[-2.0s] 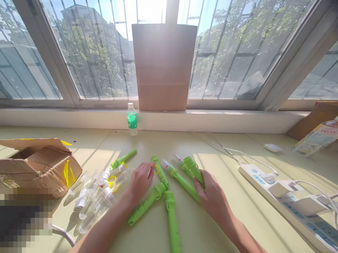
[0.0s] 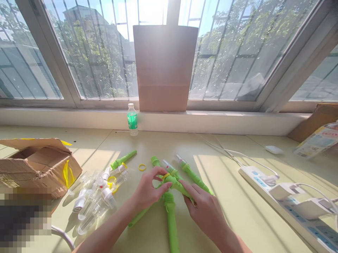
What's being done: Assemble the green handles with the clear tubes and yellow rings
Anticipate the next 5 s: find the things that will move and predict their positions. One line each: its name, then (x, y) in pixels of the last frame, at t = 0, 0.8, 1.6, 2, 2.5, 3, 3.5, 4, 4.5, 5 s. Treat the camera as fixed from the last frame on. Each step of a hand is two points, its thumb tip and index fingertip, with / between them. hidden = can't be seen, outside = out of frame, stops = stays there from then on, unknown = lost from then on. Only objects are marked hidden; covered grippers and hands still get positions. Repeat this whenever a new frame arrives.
green plastic handle: (180, 188) (181, 189) (180, 190) (181, 190) (181, 189) (181, 190) (181, 190) (181, 190) (181, 191) (185, 199)
left hand: (171, 183)/(169, 175) (175, 189)/(167, 182) (175, 191)/(164, 182) (172, 188)/(164, 184) (173, 187)/(165, 182) (174, 188)/(165, 184) (175, 188)/(163, 182) (173, 186)/(164, 182) (176, 190)/(165, 182) (174, 187)/(166, 183)
right hand: (188, 193)/(179, 182) (190, 193)/(179, 182) (183, 195)/(178, 183) (183, 196)/(178, 183) (180, 197)/(176, 183) (179, 197)/(175, 183) (177, 196)/(172, 182) (177, 195)/(171, 186) (177, 195)/(172, 193) (179, 193)/(174, 195)

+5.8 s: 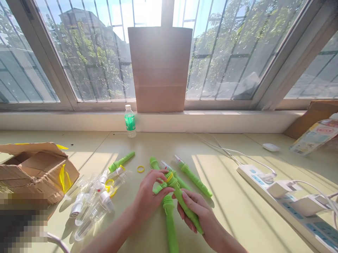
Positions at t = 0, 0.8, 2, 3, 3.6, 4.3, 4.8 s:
yellow ring: (170, 178) (172, 182) (172, 180) (175, 179) (174, 181) (174, 183) (175, 184)
right hand: (180, 189)/(179, 207) (178, 192)/(178, 202) (178, 191)/(178, 208) (177, 193)/(180, 195) (176, 193)/(179, 194) (174, 196)/(178, 194) (182, 185)/(180, 203)

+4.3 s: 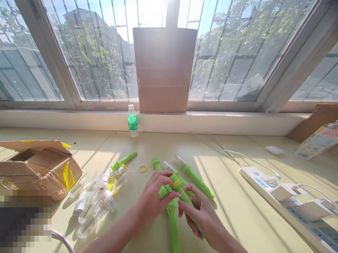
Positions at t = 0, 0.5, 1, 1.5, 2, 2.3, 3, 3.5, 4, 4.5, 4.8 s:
green plastic handle: (186, 201) (192, 205) (188, 199) (188, 201) (187, 199) (189, 201) (194, 179) (192, 183) stops
yellow ring: (177, 183) (178, 185) (179, 184) (179, 185) (177, 183) (178, 184) (185, 170) (184, 175) stops
left hand: (177, 193)/(172, 188) (173, 189)/(172, 190) (173, 189)/(174, 188) (178, 195)/(174, 188) (172, 188)/(173, 187) (175, 191)/(175, 189) (162, 182)/(165, 187) (152, 176)/(156, 179) (156, 174)/(157, 158) (152, 172)/(154, 158) (146, 174)/(151, 165)
right hand: (177, 196)/(181, 195) (185, 186)/(183, 204) (182, 193)/(182, 203) (180, 196)/(184, 201) (179, 196)/(183, 199) (184, 189)/(184, 207) (196, 185)/(193, 174) (196, 186)/(191, 175) (195, 183)/(195, 170) (193, 186)/(191, 172) (194, 185)/(190, 175)

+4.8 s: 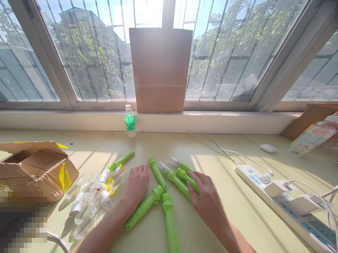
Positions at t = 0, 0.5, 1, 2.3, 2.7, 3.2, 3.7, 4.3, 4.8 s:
green plastic handle: (191, 182) (190, 181) (190, 181) (190, 181) (190, 179) (183, 184) (179, 191) (181, 193) (183, 188)
yellow ring: (182, 174) (182, 173) (183, 174) (182, 174) (183, 173) (176, 180) (171, 186) (172, 186) (177, 182)
white insert with red dot: (118, 171) (118, 171) (118, 171) hidden (141, 155) (165, 175) (162, 175) (159, 174) (167, 173)
left hand: (143, 174)/(148, 165) (139, 175)/(147, 172) (137, 170)/(140, 167) (117, 168)/(118, 172) (139, 159)/(141, 155) (160, 181)/(167, 173) (161, 184)/(168, 174) (167, 182)/(161, 165) (146, 167)/(144, 165)
right hand: (190, 183)/(187, 174) (192, 183)/(187, 175) (193, 184)/(188, 177) (193, 184)/(188, 177) (193, 183)/(190, 176) (193, 190)/(182, 180) (186, 196)/(177, 185) (180, 197)/(177, 190) (186, 193)/(177, 180)

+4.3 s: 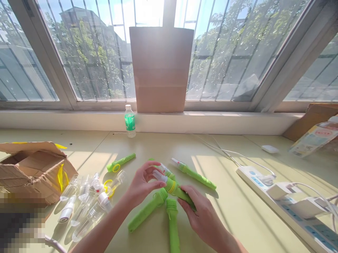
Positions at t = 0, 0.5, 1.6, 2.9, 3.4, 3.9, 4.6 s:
green plastic handle: (182, 195) (184, 191) (182, 190) (183, 191) (182, 189) (176, 199) (175, 202)
yellow ring: (173, 188) (178, 184) (173, 184) (172, 181) (172, 183) (163, 194) (162, 195)
white insert with red dot: (160, 176) (167, 174) hidden (158, 170) (158, 172) (153, 189) (153, 189)
clear plastic tube: (117, 181) (117, 181) (164, 178) (160, 173) (161, 175) (154, 190) (155, 190)
left hand: (168, 184)/(162, 167) (146, 168)/(144, 166) (158, 180)/(171, 176) (162, 172)/(154, 160) (162, 174)/(156, 162) (156, 167)/(154, 179) (156, 165)/(153, 181)
right hand: (181, 199)/(178, 192) (187, 195)/(178, 182) (184, 194)/(179, 185) (186, 195)/(183, 189) (185, 196)/(181, 192) (180, 204)/(174, 195) (178, 209)/(170, 198)

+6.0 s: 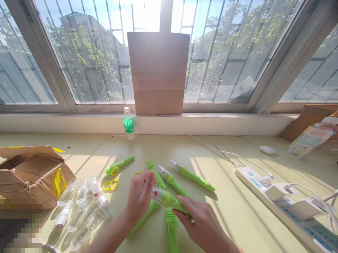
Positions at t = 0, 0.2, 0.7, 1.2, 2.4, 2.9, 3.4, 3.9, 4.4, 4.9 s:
green plastic handle: (178, 206) (177, 207) (184, 232) (179, 205) (177, 210) (177, 216) (177, 224) (180, 233) (185, 194) (192, 184)
yellow ring: (167, 199) (165, 200) (170, 220) (167, 200) (166, 204) (164, 208) (164, 214) (164, 218) (173, 185) (182, 176)
white insert with red dot: (156, 193) (155, 196) (158, 212) (157, 195) (157, 199) (155, 202) (152, 203) (153, 205) (160, 177) (173, 168)
clear plastic tube: (156, 193) (155, 195) (158, 213) (157, 195) (157, 199) (154, 202) (152, 204) (152, 207) (161, 178) (174, 169)
left hand: (153, 171)/(155, 189) (158, 170)/(153, 188) (158, 190)/(155, 206) (157, 172)/(153, 188) (156, 177)/(155, 188) (154, 179)/(154, 186) (154, 188)/(157, 192) (153, 196)/(160, 194) (159, 182)/(157, 170) (152, 179)/(155, 175)
right hand: (176, 210)/(174, 204) (175, 209)/(172, 200) (172, 220)/(175, 237) (180, 207)/(176, 196) (174, 211)/(174, 213) (172, 218)/(172, 225) (173, 221)/(171, 226) (172, 217)/(169, 237) (186, 196)/(184, 183) (194, 187)/(190, 181)

